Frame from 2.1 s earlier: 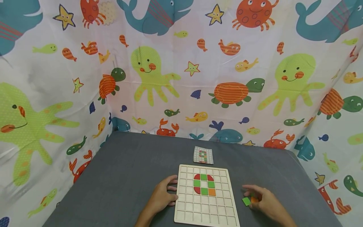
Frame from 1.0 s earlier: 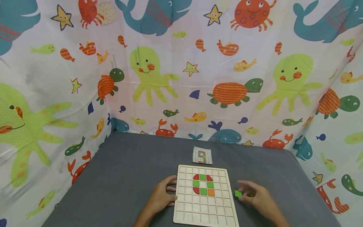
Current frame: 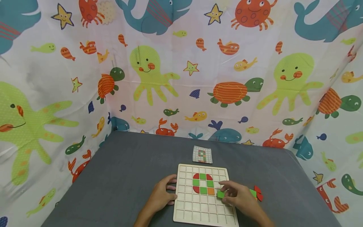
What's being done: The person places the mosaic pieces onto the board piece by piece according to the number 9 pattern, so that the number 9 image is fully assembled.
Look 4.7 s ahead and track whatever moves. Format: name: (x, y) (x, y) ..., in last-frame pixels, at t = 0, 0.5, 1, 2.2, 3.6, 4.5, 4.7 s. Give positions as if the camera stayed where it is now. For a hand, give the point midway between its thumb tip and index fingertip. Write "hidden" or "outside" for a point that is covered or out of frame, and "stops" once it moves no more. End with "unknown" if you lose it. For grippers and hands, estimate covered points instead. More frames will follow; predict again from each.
green square tile: (221, 195) (215, 197) (213, 199) stops
green square tile: (253, 193) (253, 193) (253, 193) hidden (251, 191) (246, 191) (246, 191)
right hand: (221, 191) (216, 193) (214, 194) (230, 186) (252, 187) (245, 187) (246, 187)

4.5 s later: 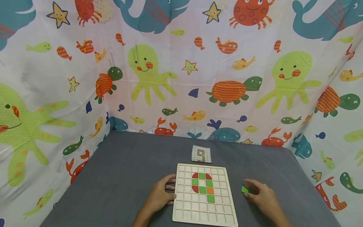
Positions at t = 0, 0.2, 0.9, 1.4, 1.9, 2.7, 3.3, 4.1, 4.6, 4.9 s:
green square tile: (245, 190) (245, 190) (241, 188) (232, 191) (226, 194) (215, 201) (213, 204) (212, 207) stops
right hand: (244, 186) (245, 186) (243, 185) (234, 186) (227, 190) (215, 196) (213, 198) (212, 197) (213, 198) (216, 194)

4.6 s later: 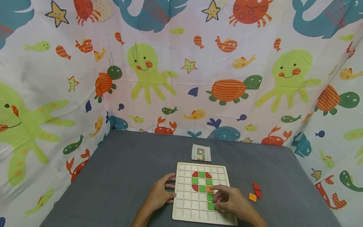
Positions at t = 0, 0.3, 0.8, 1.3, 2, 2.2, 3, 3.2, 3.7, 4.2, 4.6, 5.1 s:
red quarter-circle tile: (259, 194) (259, 194) (259, 194) (259, 194) (259, 194) (259, 194) (258, 193) (259, 192) (262, 193) (262, 191) (263, 191) (252, 187)
right hand: (213, 196) (216, 192) (230, 182) (243, 178) (256, 182) (258, 185) (260, 187) (259, 187) (262, 187) (259, 187) (261, 186) (251, 183)

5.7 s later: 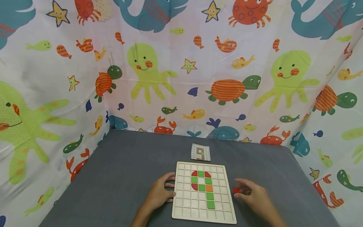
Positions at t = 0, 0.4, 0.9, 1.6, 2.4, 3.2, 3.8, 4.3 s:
red quarter-circle tile: (237, 190) (229, 196) (221, 202) (214, 208) (212, 214) stops
right hand: (234, 187) (226, 192) (218, 198) (211, 204) (211, 208) (211, 206) (225, 188) (237, 183)

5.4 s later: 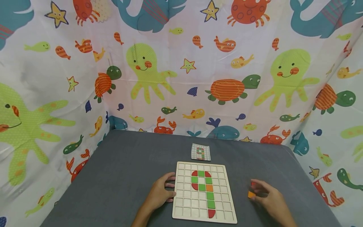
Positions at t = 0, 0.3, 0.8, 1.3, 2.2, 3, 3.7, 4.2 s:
orange square tile: (251, 195) (251, 195) (252, 195) (251, 195) (240, 189) (223, 194) (210, 200) (206, 207)
right hand: (251, 188) (251, 190) (253, 191) (253, 190) (242, 185) (223, 189) (210, 195) (205, 201)

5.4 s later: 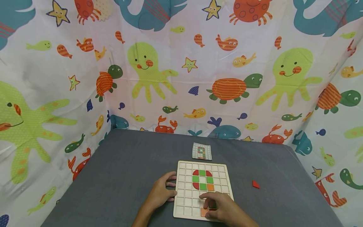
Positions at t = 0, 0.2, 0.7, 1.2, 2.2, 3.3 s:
right hand: (202, 207) (203, 204) (214, 188) (226, 177) (245, 175) (252, 181)

